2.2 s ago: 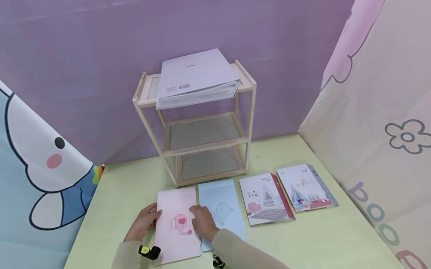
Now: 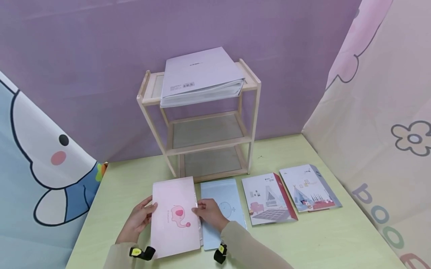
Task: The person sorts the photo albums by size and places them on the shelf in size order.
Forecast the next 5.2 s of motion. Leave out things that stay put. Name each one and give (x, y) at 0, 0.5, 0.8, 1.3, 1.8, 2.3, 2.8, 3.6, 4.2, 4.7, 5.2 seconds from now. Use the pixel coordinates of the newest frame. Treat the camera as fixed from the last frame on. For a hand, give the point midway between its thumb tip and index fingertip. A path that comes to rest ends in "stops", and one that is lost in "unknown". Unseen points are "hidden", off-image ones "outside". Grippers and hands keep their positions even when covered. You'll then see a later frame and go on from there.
pink elephant photo album: (175, 216) (176, 214) (176, 213) (176, 212) (182, 210) (187, 208) (193, 207) (200, 202) (200, 198) (200, 193) (201, 186)
left hand: (154, 199) (155, 197) (156, 197) (156, 196) (161, 194) (165, 193) (171, 191) (175, 187) (174, 182) (175, 177) (174, 171)
right hand: (191, 211) (191, 208) (191, 207) (192, 204) (197, 201) (204, 198) (210, 196) (218, 190) (219, 187) (220, 182) (221, 174)

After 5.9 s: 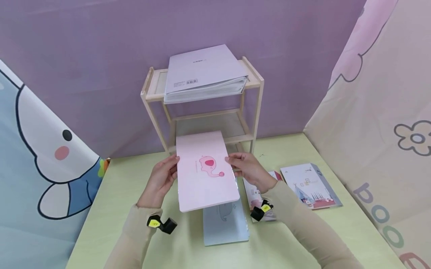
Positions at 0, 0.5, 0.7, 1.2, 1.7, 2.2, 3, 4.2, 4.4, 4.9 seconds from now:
pink elephant photo album: (205, 169) (205, 163) (205, 159) (206, 152) (205, 145) (204, 141) (204, 134) (201, 128) (200, 128) (197, 128)
left hand: (178, 157) (181, 150) (180, 148) (180, 142) (179, 136) (178, 132) (177, 130) (178, 121) stops
right hand: (224, 160) (224, 153) (224, 150) (224, 143) (222, 137) (219, 133) (220, 126) (217, 121) (215, 122) (212, 123)

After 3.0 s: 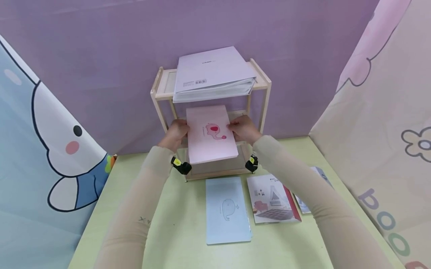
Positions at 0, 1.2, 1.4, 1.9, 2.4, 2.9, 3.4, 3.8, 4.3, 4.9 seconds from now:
pink elephant photo album: (210, 134) (207, 127) (206, 128) (203, 128) (201, 128) stops
left hand: (184, 129) (185, 120) (184, 121) (182, 122) (181, 122) (180, 123) (180, 123) (181, 124) stops
right hand: (225, 127) (223, 122) (221, 122) (218, 123) (215, 125) (214, 123) (213, 123) (211, 125) stops

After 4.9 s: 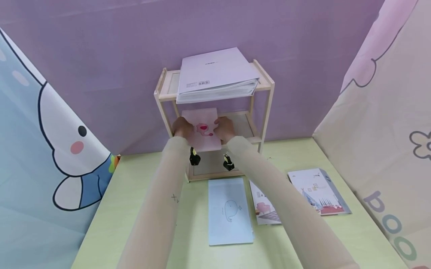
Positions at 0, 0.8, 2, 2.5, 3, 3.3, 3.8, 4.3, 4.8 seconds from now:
left hand: (186, 127) (193, 125) (200, 137) (199, 149) (201, 166) (205, 174) (209, 185) (209, 192) (210, 197)
right hand: (214, 126) (214, 129) (223, 145) (236, 166) (239, 188) (240, 193) (241, 199) stops

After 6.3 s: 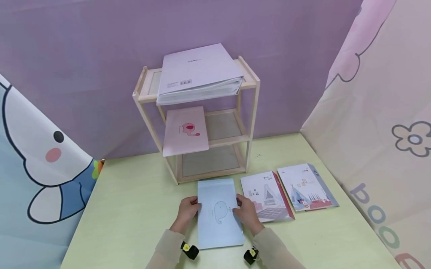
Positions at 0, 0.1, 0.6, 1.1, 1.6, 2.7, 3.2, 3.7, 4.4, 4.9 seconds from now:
light blue whale photo album: (218, 213) (218, 213) (218, 214) (217, 215) (217, 214) (219, 214) (220, 211) (222, 207) (224, 204) (224, 201)
left hand: (198, 202) (198, 202) (197, 203) (196, 203) (196, 203) (197, 200) (198, 196) (199, 193) (198, 189) (197, 186)
right hand: (235, 202) (235, 202) (234, 203) (235, 202) (235, 203) (237, 202) (240, 199) (242, 195) (245, 191) (246, 187)

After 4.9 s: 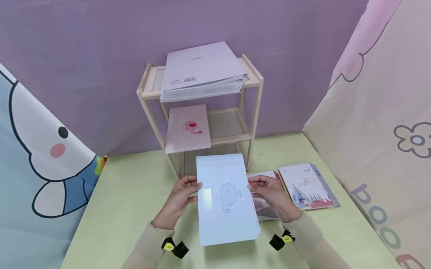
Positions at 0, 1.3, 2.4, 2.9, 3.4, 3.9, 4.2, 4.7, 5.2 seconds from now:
light blue whale photo album: (226, 199) (223, 182) (218, 154) (214, 144) (212, 134) (212, 127) (212, 125) (215, 121) (218, 120)
left hand: (199, 183) (195, 167) (191, 140) (187, 131) (188, 123) (189, 118) (190, 115) (193, 110) (196, 110)
right hand: (247, 185) (246, 167) (240, 141) (235, 131) (232, 122) (231, 116) (230, 114) (234, 110) (234, 107)

